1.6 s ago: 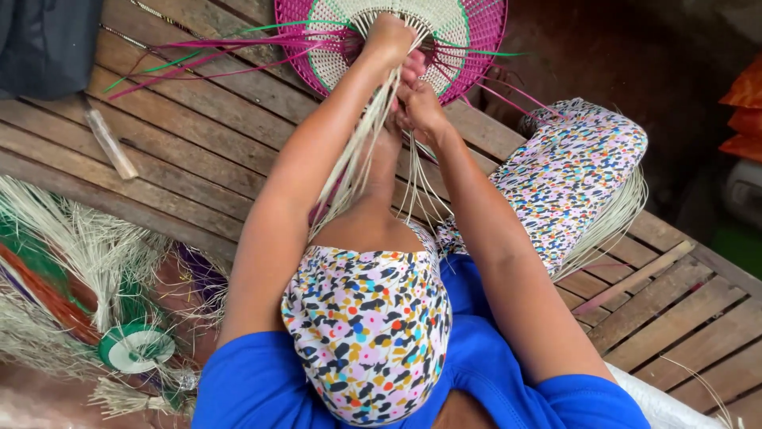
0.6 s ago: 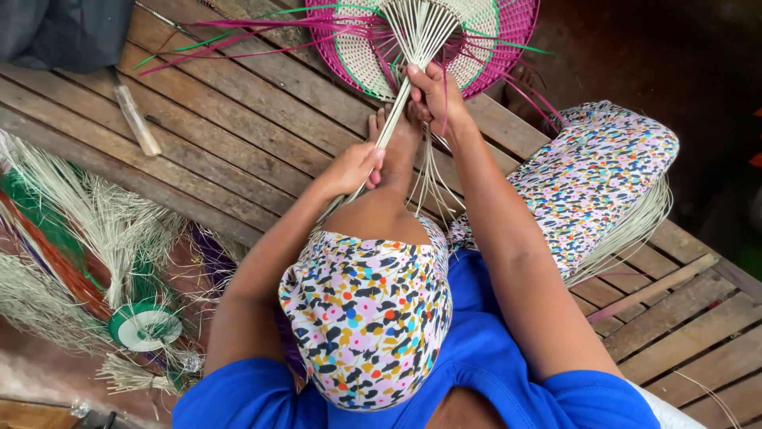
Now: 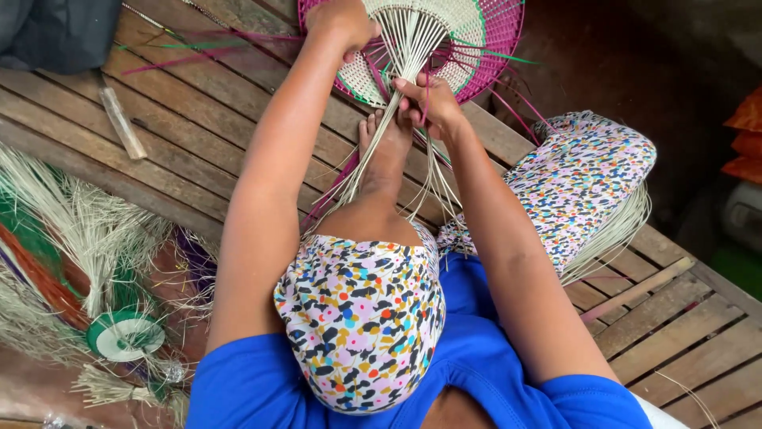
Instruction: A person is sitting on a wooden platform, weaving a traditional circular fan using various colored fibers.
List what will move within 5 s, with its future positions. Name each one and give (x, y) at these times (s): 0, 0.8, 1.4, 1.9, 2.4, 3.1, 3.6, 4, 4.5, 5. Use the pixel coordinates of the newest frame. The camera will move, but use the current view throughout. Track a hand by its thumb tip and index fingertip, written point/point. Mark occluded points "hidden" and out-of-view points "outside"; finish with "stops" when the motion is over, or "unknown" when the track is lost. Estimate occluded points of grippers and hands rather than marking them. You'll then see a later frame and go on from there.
left hand: (374, 27)/(354, 46) (428, 155)/(421, 150) (393, 104)/(397, 107) (395, 71)/(397, 82) (397, 73)/(403, 81) (405, 80)/(406, 92) (404, 62)/(400, 93) (406, 64)/(402, 93) (407, 64)/(403, 92) (410, 66)/(409, 89)
right hand: (399, 83)/(411, 92) (403, 82)/(402, 91) (404, 82)/(406, 93) (406, 81)/(408, 88) (409, 82)/(411, 90) (379, 45)/(389, 64) unknown

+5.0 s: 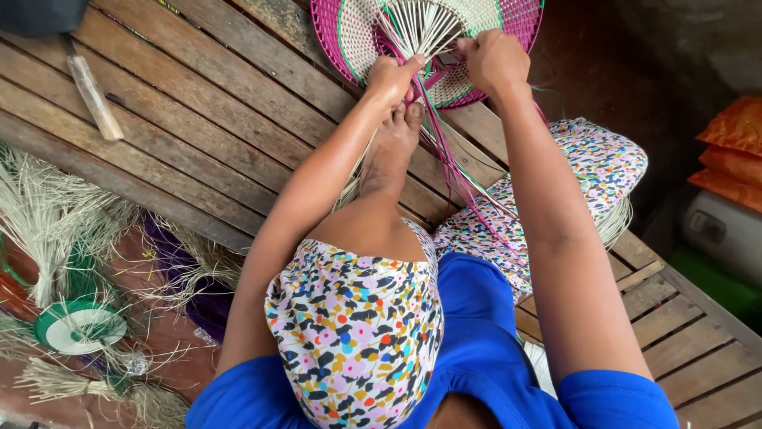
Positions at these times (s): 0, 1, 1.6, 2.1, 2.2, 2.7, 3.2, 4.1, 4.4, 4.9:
left hand: (419, 59)/(416, 83) (422, 79)/(420, 92) (422, 87)/(421, 92) (417, 82)/(412, 87) (417, 82)/(413, 86) (413, 83)/(411, 87) (348, 135)/(353, 146) (391, 73)/(386, 78) (399, 98)/(388, 91) (400, 21)/(431, 37)
right hand: (463, 42)/(482, 58) (305, 96)/(306, 69) (427, 71)/(472, 80) (471, 173)/(487, 178) (469, 189)/(488, 176) (428, 69)/(423, 94) (421, 74)/(420, 90) (415, 76)/(417, 85) (410, 84)/(416, 85) (418, 73)/(419, 81)

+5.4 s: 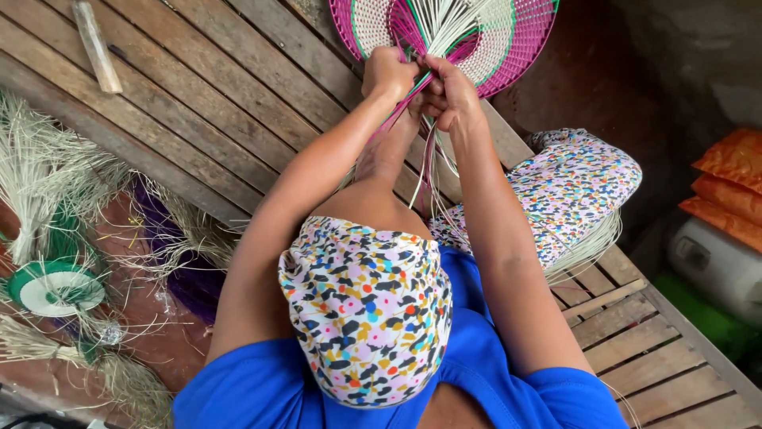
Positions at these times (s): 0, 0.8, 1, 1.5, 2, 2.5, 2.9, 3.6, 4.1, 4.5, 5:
left hand: (413, 66)/(408, 76) (291, 38)/(285, 27) (378, 30)/(369, 46) (413, 48)/(413, 66) (449, 121)/(452, 134) (446, 162)/(440, 177) (402, 72)/(397, 70) (370, 104)/(367, 111) (403, 43)/(399, 24) (460, 37)/(451, 19) (416, 41)/(410, 69)
right hand: (434, 55)/(427, 67) (429, 61)/(424, 77) (424, 58)/(425, 80) (422, 54)/(426, 73) (416, 59)/(422, 77) (425, 58)/(410, 69) (421, 63)/(419, 73) (428, 59)/(420, 71) (422, 66)/(425, 78) stops

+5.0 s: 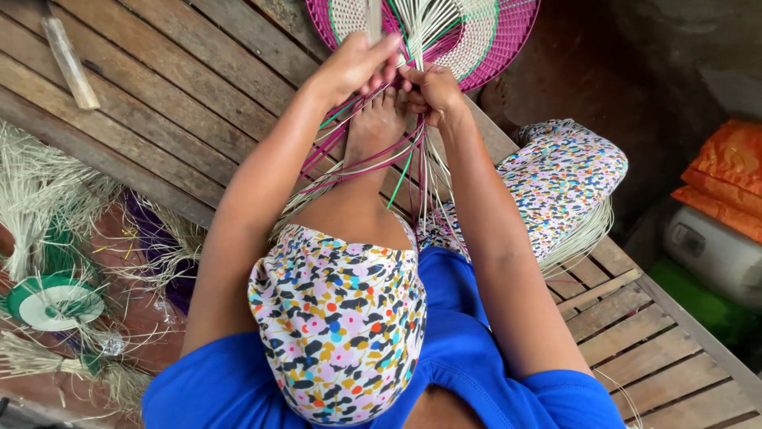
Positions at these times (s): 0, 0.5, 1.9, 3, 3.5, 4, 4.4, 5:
round pink, cream and green woven fan: (423, 5) (420, 8) (420, 7) outside outside outside outside (421, 2)
left hand: (396, 42)/(392, 70) (267, 211)/(252, 227) (405, 57)/(395, 69) (409, 69)/(410, 70) (407, 65)/(405, 71) (413, 46)/(407, 63) (409, 53)/(406, 61) (402, 61)/(390, 70)
right hand: (406, 69)/(405, 74) (404, 66)/(405, 75) (442, 158)/(433, 167) (411, 56)/(418, 67) (404, 31)/(403, 46) (425, 49)/(427, 71) (438, 74)/(436, 72) (485, 22)/(484, 4)

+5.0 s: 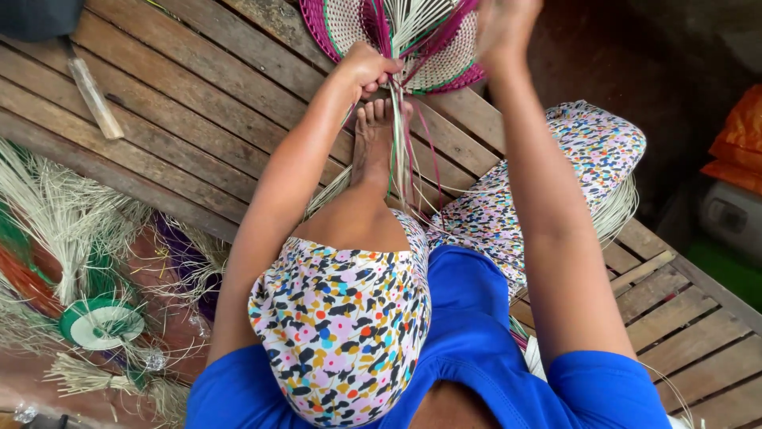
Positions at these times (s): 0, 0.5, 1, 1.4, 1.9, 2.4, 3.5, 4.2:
round pink, cream and green woven fan: (411, 5) outside outside outside outside outside outside outside
left hand: (399, 66)/(388, 76) (399, 67)/(395, 81) (396, 68)/(389, 81) (399, 67)/(392, 83) (396, 73)/(394, 88) (390, 72)/(392, 82) (397, 68)/(386, 89) (389, 69)/(381, 92)
right hand: (477, 15)/outside (431, 71)/(434, 42) (419, 52)/(418, 45) (391, 43)/(402, 41) (344, 129)/(349, 130) (387, 83)/(385, 6) (477, 51)/(468, 62) (457, 54)/(455, 59)

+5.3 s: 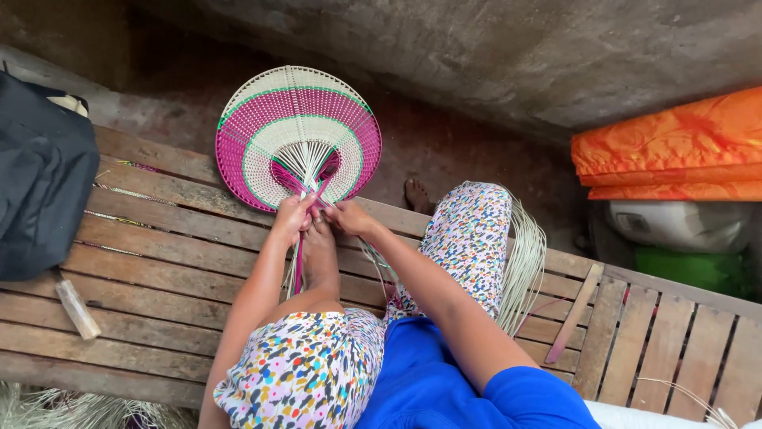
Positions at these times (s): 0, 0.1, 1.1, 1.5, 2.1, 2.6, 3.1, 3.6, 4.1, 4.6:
round pink, cream and green woven fan: (298, 139) (301, 139) (294, 137) (292, 137) (297, 137) (298, 128) (307, 143) (322, 151) stops
left hand: (315, 191)/(315, 208) (313, 191)/(314, 205) (309, 190)/(310, 199) (306, 192)/(303, 195) (312, 197)/(309, 201) (306, 184)/(308, 187) (305, 188)/(311, 192) (300, 204)/(298, 212) (313, 197)/(312, 204) (302, 218)/(296, 223)
right hand: (328, 209)/(333, 221) (337, 216)/(342, 228) (313, 178)/(319, 188) (322, 179)/(321, 185) (322, 200)/(324, 203) (335, 208)/(336, 209) (322, 188)/(317, 209) (332, 183)/(336, 196) (331, 193)/(335, 200) (328, 192)/(333, 198)

